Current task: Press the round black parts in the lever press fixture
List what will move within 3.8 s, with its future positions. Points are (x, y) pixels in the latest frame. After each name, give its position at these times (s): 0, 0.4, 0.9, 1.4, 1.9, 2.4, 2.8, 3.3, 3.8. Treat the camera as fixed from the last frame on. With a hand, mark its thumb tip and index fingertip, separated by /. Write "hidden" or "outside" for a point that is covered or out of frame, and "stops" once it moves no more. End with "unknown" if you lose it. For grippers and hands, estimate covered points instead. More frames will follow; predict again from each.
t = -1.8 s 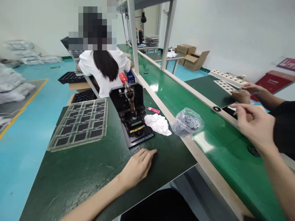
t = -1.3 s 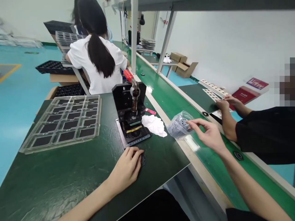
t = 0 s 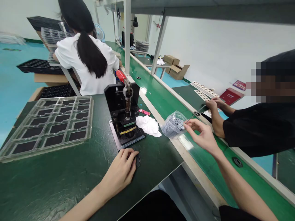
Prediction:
round black part: (138, 161) (137, 161) (138, 161) (138, 161) (129, 167) (124, 171) (130, 167) (130, 166) (134, 167)
thin metal rod: (195, 114) (193, 116) (195, 115) (200, 114) (152, 156) (147, 161) (142, 157) (136, 133) (133, 133)
left hand: (136, 159)/(140, 153) (136, 160)/(140, 153) (135, 160)/(140, 153) (136, 160)/(140, 154) (134, 166)/(128, 145) (137, 163)/(141, 165) (134, 158)/(136, 157) (132, 164)/(131, 158) (140, 170)/(133, 158)
right hand: (184, 125)/(184, 125) (184, 126)/(184, 128) (186, 124)/(185, 127) (190, 122)/(188, 124) (159, 167)/(163, 173) (158, 154)/(161, 160) (137, 160)/(137, 160) (136, 133)/(134, 132) (130, 133)/(129, 135)

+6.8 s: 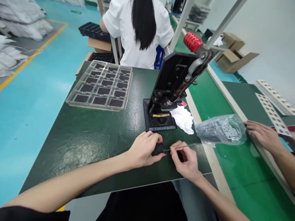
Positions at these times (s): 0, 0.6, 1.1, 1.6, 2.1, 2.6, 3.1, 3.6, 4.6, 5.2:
round black part: (159, 149) (159, 149) (159, 149) (159, 149) (159, 149) (159, 149) (158, 148) (158, 120) (162, 119) (162, 119)
thin metal rod: (178, 147) (179, 137) (176, 145) (178, 146) (174, 149) (175, 143) (205, 157) (192, 158) (195, 163) (199, 168)
red-handled press lever: (193, 42) (193, 42) (193, 42) (193, 42) (193, 42) (193, 42) (193, 42) (193, 42) (192, 40) (206, 84)
left hand: (162, 154)/(159, 144) (163, 154)/(160, 145) (163, 153)/(160, 144) (163, 154)/(160, 145) (162, 152)/(160, 144) (163, 153)/(160, 145) (162, 164)/(169, 141) (165, 124)/(159, 115) (208, 27)/(185, 56) (225, 85)/(213, 83)
right hand: (172, 149)/(174, 153) (180, 144)/(176, 137) (184, 142)/(182, 150) (182, 145)/(178, 149) (167, 148)/(164, 149) (176, 140)/(173, 145) (199, 153)/(194, 148) (188, 156)/(185, 153) (190, 160)/(187, 154) (192, 160)/(187, 158)

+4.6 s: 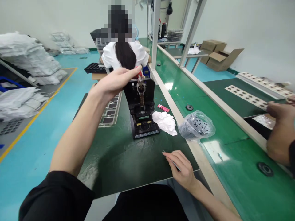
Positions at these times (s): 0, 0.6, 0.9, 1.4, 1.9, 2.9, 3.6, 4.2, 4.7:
round black part: (145, 126) (145, 126) (145, 126) (145, 126) (176, 124) (240, 118) (231, 116) stops
round black part: (189, 107) (189, 107) hidden hidden hidden hidden hidden (164, 150) (140, 155)
thin metal rod: (171, 161) (177, 166) (166, 150) (151, 130) (148, 124) (232, 124) (209, 147) (171, 186) (157, 141)
red-handled press lever: (139, 73) (147, 99) (149, 113) (138, 74) stops
left hand: (140, 67)/(140, 81) (147, 99)/(151, 97) (148, 109)/(152, 111) (134, 84)/(132, 86) (123, 133)/(124, 127) (133, 140)/(140, 130) (131, 141)/(135, 137) (134, 153)/(141, 153) (139, 162)/(144, 149)
right hand: (169, 160)/(163, 154) (172, 160)/(165, 158) (172, 163)/(165, 156) (144, 136)/(150, 130) (146, 128)/(150, 124) (238, 122)/(236, 121) (204, 130)/(203, 124) (174, 159)/(163, 152) (157, 142)/(153, 142)

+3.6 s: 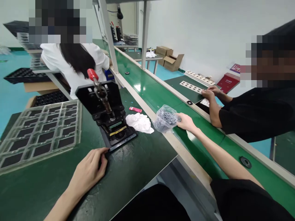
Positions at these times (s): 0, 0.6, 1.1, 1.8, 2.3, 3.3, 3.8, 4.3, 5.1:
round black part: hidden (134, 156) (102, 177) (100, 181) (94, 184) (97, 177) (97, 178) (98, 178) (98, 180)
thin metal rod: (180, 134) (158, 187) (136, 147) (124, 130) (123, 132) (127, 156) (123, 161) (123, 160) (132, 150)
left hand: (106, 157)/(109, 151) (112, 171)/(121, 166) (121, 178)/(124, 160) (122, 179)/(122, 163) (119, 186)/(120, 162) (126, 184)/(117, 160) (125, 182)/(117, 161) (126, 182)/(118, 160) (127, 184)/(116, 165)
right hand: (174, 121)/(172, 117) (155, 157)/(143, 156) (135, 147)/(132, 149) (122, 128)/(121, 134) (117, 133)/(115, 137) (120, 162)/(120, 165) (119, 165)/(118, 169) (119, 163)/(117, 168) (129, 149)/(118, 149)

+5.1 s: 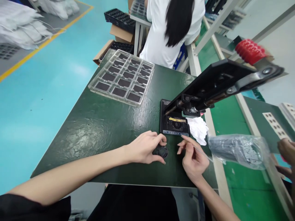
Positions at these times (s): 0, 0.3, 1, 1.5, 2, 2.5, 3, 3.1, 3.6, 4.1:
round black part: (161, 152) (162, 151) (162, 152) (162, 152) (162, 151) (162, 151) (163, 149) (166, 145) (179, 123) (180, 124)
thin metal rod: (196, 149) (184, 151) (177, 150) (181, 151) (179, 151) (173, 151) (215, 165) (212, 181) (212, 192) (224, 197)
left hand: (164, 167)/(164, 145) (164, 166)/(164, 145) (164, 166)/(164, 145) (165, 166)/(165, 145) (165, 166)/(164, 146) (166, 164)/(164, 145) (166, 164)/(166, 144) (171, 155)/(167, 137) (183, 129)/(175, 117) (176, 132)/(174, 119)
right hand: (187, 144)/(182, 137) (189, 153)/(191, 144) (179, 151)/(179, 149) (180, 152)/(179, 153) (174, 151)/(178, 152) (173, 151)/(169, 152) (205, 163)/(202, 158) (205, 175)/(207, 169) (204, 180)/(211, 177) (214, 182)/(214, 176)

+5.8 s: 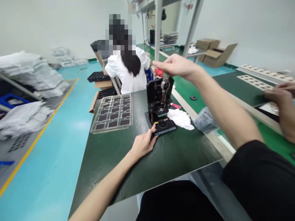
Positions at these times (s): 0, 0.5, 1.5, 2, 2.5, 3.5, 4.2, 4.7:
round black part: (162, 124) (192, 119) (259, 107) (251, 107) (244, 107) stops
round black part: (193, 98) (193, 98) (193, 98) (193, 98) (184, 115) (166, 147) stops
thin metal rod: hidden (168, 120) (255, 106) (236, 105) (207, 104) (187, 131) (169, 116) (168, 118)
left hand: (156, 136)/(155, 129) (156, 138)/(160, 136) (159, 137)/(162, 136) (158, 137)/(161, 137) (155, 140)/(158, 139) (166, 152)/(167, 137) (163, 153)/(165, 140) (167, 154)/(163, 139)
right hand: (152, 60)/(164, 65) (161, 122)/(169, 121) (250, 109)/(259, 111) (227, 104)/(230, 107) (203, 105)/(208, 107) (183, 129)/(178, 132) (169, 116)/(166, 120) (166, 117)/(165, 123)

